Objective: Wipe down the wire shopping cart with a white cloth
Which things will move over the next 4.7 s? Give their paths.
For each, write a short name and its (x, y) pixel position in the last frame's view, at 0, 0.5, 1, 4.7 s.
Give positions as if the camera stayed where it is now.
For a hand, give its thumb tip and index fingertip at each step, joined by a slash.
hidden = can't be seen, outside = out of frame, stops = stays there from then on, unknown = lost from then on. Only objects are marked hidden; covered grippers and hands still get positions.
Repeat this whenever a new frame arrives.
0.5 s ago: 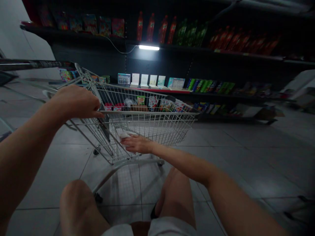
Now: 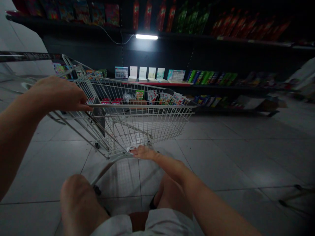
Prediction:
wire shopping cart: (130, 118) (126, 115) (124, 114) (127, 113)
white cloth: (131, 150) (124, 103) (128, 124) (131, 126)
left hand: (92, 110)/(80, 106) (93, 103)/(76, 100) (93, 103)/(76, 99) (117, 100)/(112, 105)
right hand: (136, 154)/(132, 156) (129, 115)/(125, 114) (130, 131)/(128, 131) (133, 134)/(131, 134)

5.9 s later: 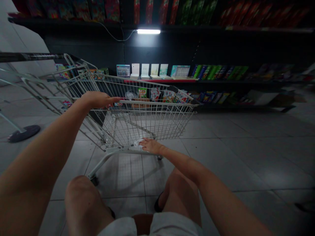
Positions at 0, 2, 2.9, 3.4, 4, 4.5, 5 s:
wire shopping cart: (128, 115) (124, 112) (123, 111) (119, 111) (114, 113) (104, 113) (101, 114)
white cloth: (138, 144) (140, 104) (185, 106) (182, 112) (165, 120) (161, 126) (154, 137)
left hand: (119, 100)/(111, 107) (110, 98)/(108, 106) (110, 98)/(108, 107) (106, 91)/(101, 102) (122, 96)/(117, 98) (143, 110)/(134, 114) (139, 110)/(130, 114)
right hand: (144, 150)/(144, 149) (143, 111)/(138, 107) (185, 111)/(181, 110) (181, 117)/(178, 113) (163, 127)/(159, 122) (168, 132)/(162, 130) (150, 130)/(150, 125)

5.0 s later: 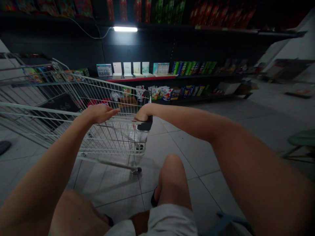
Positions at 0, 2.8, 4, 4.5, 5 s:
wire shopping cart: (79, 119) (84, 117) (80, 120) (61, 122) (58, 127)
white cloth: (139, 135) (160, 130) (117, 124) (109, 141) (101, 158)
left hand: (120, 111)/(113, 115) (122, 110)/(114, 116) (84, 113)/(82, 115) (86, 156)/(63, 128) (82, 154)/(70, 147)
right hand: (135, 129)/(135, 124) (164, 135)/(160, 128) (114, 125)/(121, 125) unknown

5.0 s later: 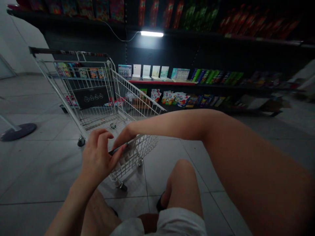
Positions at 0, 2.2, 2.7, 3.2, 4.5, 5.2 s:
wire shopping cart: (106, 118) (113, 120) (116, 117) (117, 118) (119, 113) (110, 117)
white cloth: (127, 152) (135, 134) (127, 148) (151, 138) (165, 110) (151, 128)
right hand: (113, 136)/(116, 135) (135, 138)/(127, 141) (134, 160)/(123, 153) (142, 152)/(142, 144) (173, 111)/(165, 110) (155, 129)/(146, 127)

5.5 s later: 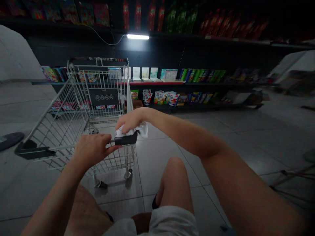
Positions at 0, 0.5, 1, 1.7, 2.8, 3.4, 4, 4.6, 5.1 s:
wire shopping cart: (96, 121) (103, 121) (113, 119) (117, 116) (118, 114) stops
white cloth: (133, 131) (124, 135) (128, 159) (146, 146) (146, 107) (145, 116) (147, 111) (146, 117) (141, 139)
left hand: (120, 145)/(106, 145) (112, 149)/(100, 150) (114, 145)/(102, 149) (134, 135)/(128, 141) (135, 138)/(129, 143) stops
right hand: (126, 133)/(123, 139) (125, 137)/(112, 138) (127, 169)/(125, 172) (151, 148)/(147, 144) (145, 108)/(144, 104) (148, 113)/(144, 114) (147, 110)/(146, 107) (146, 115)/(144, 114) (142, 141)/(142, 138)

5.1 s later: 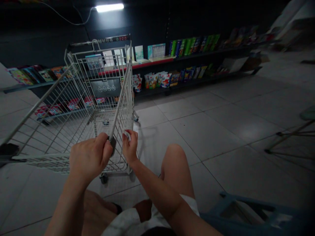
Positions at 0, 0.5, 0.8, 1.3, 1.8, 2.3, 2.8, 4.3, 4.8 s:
wire shopping cart: (91, 116) (92, 116) (89, 115) (79, 119) (72, 131) (78, 134) (88, 132) (105, 123) (96, 126)
white cloth: (127, 136) (126, 144) (121, 136) (112, 97) (96, 115) (80, 168) (90, 150) (80, 133) (110, 111)
left hand: (108, 141)/(104, 147) (107, 142)/(103, 147) (108, 144)/(104, 148) (110, 150)/(99, 154) (57, 186)/(52, 189) (45, 187)/(32, 204) (42, 184)/(28, 200) (77, 145)/(70, 135) (69, 119)/(79, 121)
right hand: (126, 138)/(127, 134) (125, 148)/(125, 143) (119, 143)/(118, 136) (111, 98)/(110, 96) (90, 116)/(95, 115) (54, 174)/(59, 174) (44, 144)/(59, 148) (74, 136)/(72, 126) (107, 120)/(104, 110)

